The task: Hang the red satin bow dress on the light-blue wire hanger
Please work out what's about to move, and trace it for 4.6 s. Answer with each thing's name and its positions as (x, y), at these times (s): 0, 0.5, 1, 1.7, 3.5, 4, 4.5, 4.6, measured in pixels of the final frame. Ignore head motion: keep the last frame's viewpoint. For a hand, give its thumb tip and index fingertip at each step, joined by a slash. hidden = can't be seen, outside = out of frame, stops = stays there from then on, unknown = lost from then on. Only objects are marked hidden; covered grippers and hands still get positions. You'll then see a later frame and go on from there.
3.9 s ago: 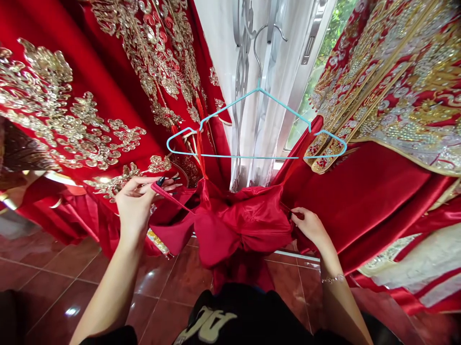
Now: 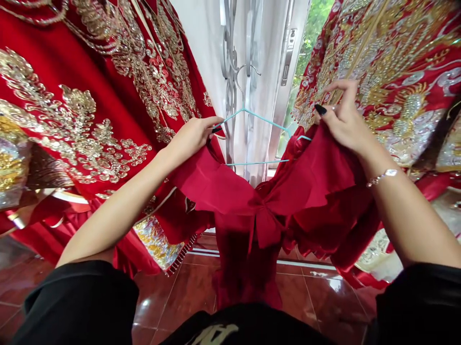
red satin bow dress: (256, 213) (244, 219) (241, 215) (242, 217) (246, 223) (248, 246) (259, 252) (260, 252)
right hand: (309, 114)/(320, 98) (275, 123)/(274, 95) (286, 155)/(289, 129) (297, 144)/(296, 145) unknown

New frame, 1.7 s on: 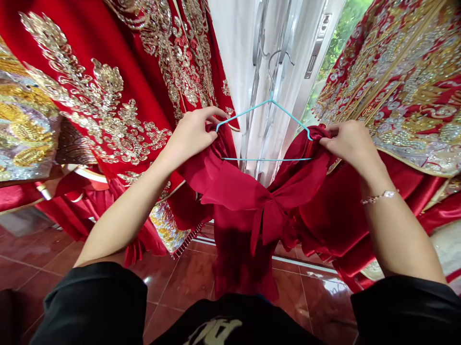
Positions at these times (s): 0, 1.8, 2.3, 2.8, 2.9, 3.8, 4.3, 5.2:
red satin bow dress: (256, 211) (256, 217) (259, 239) (269, 247) (270, 247) (268, 251) (260, 248) (261, 244)
left hand: (213, 134)/(229, 118) (185, 158)/(192, 150) (195, 202)/(204, 203) (216, 213)/(219, 214) (218, 214)/(220, 214) (226, 224)/(226, 207) (222, 213)/(220, 222) (270, 217)/(264, 214)

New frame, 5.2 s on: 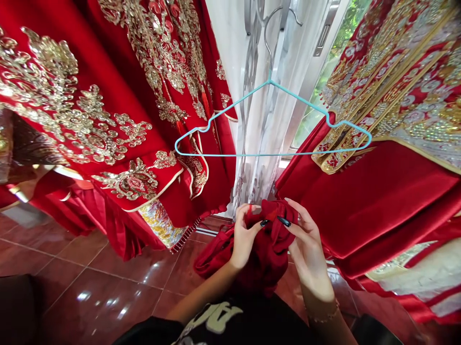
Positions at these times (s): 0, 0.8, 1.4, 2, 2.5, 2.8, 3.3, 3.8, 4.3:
red satin bow dress: (256, 251) (254, 264) (258, 249) (267, 239) (254, 244) (239, 238) (238, 234) (241, 236) (251, 229)
light-blue wire hanger: (272, 123) (272, 123) (272, 123) (272, 123) (262, 124) (261, 126) (273, 125) (274, 126) (268, 125)
left hand: (267, 220)/(261, 216) (264, 223)/(260, 233) (177, 228)/(181, 223) (185, 222)/(181, 201) (191, 214)/(184, 198) (176, 187)/(175, 175) (153, 134)/(175, 134) (195, 117)/(193, 125) (210, 246)/(217, 243)
right hand: (283, 219)/(286, 201) (275, 235)/(263, 221) (329, 219)/(320, 198) (362, 142)/(367, 128) (319, 144)/(312, 137) (323, 135)/(330, 125) (346, 108)/(350, 109) (346, 125)/(344, 123) (312, 196)/(310, 189)

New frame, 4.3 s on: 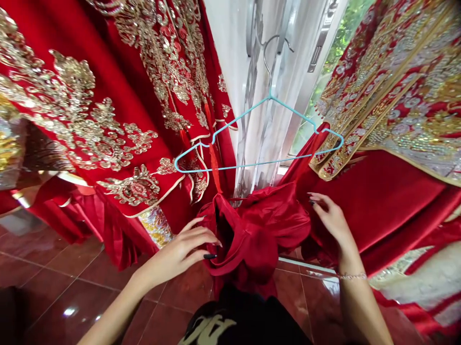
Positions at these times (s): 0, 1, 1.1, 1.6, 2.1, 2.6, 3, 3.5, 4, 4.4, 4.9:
red satin bow dress: (252, 235) (243, 237) (243, 237) (247, 227) (257, 220) (252, 221) (251, 227) (255, 217) (260, 217) (260, 219) (253, 218)
left hand: (212, 252)/(219, 249) (170, 213)/(166, 207) (162, 211)/(158, 207) (164, 169)/(152, 167) (212, 132)/(201, 122) (205, 158)/(202, 131) (186, 196)/(196, 193) (184, 143)/(172, 154) (224, 120)/(204, 134) (253, 132)/(237, 140) (231, 154)/(244, 121)
right hand: (312, 203)/(309, 196) (326, 208)/(325, 193) (329, 208)/(343, 189) (348, 168)/(454, 124) (336, 151)/(420, 54) (340, 159)/(356, 117) (331, 185)/(321, 164) (359, 138)/(364, 126) (343, 112)/(350, 89) (300, 121)/(302, 93) (306, 152)/(317, 120)

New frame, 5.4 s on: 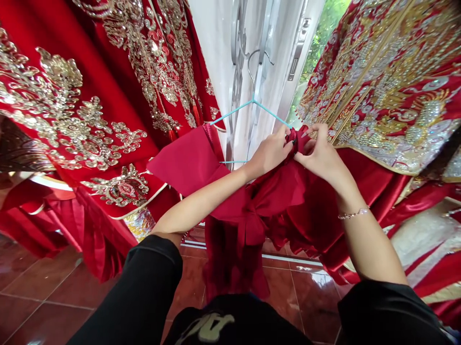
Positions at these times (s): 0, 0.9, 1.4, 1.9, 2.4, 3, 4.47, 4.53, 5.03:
red satin bow dress: (241, 211) (248, 212) (248, 211) (233, 209) (231, 210) (238, 210) (234, 210) (234, 210) (240, 210)
left hand: (288, 141)/(292, 137) (300, 142)/(304, 143) (297, 148)/(299, 150) (200, 133)/(209, 129) (209, 138)/(203, 143) (203, 126)/(193, 138) (224, 138)/(216, 140) (218, 153)/(213, 152) (207, 160)/(198, 163)
right hand: (291, 155)/(301, 135) (302, 125)/(315, 99) (294, 136)/(291, 115) (277, 149)/(279, 121) (259, 148)/(251, 133) (206, 149)/(204, 152) (227, 167)/(215, 159) (245, 165)/(229, 157) (277, 153)/(278, 157)

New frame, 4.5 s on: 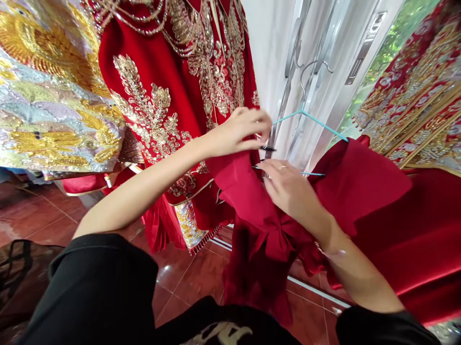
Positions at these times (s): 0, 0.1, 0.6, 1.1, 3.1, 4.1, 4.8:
red satin bow dress: (270, 218) (271, 219) (275, 219) (276, 219) (272, 224) (273, 224) (277, 209)
left hand: (271, 147)/(261, 148) (262, 160)/(256, 158) (248, 166)/(239, 167) (247, 168)/(236, 165) (247, 183)/(243, 183) (246, 183)/(241, 184) (227, 135)/(216, 150)
right hand: (268, 175)/(256, 166) (287, 175)/(271, 165) (326, 165)/(326, 170) unknown

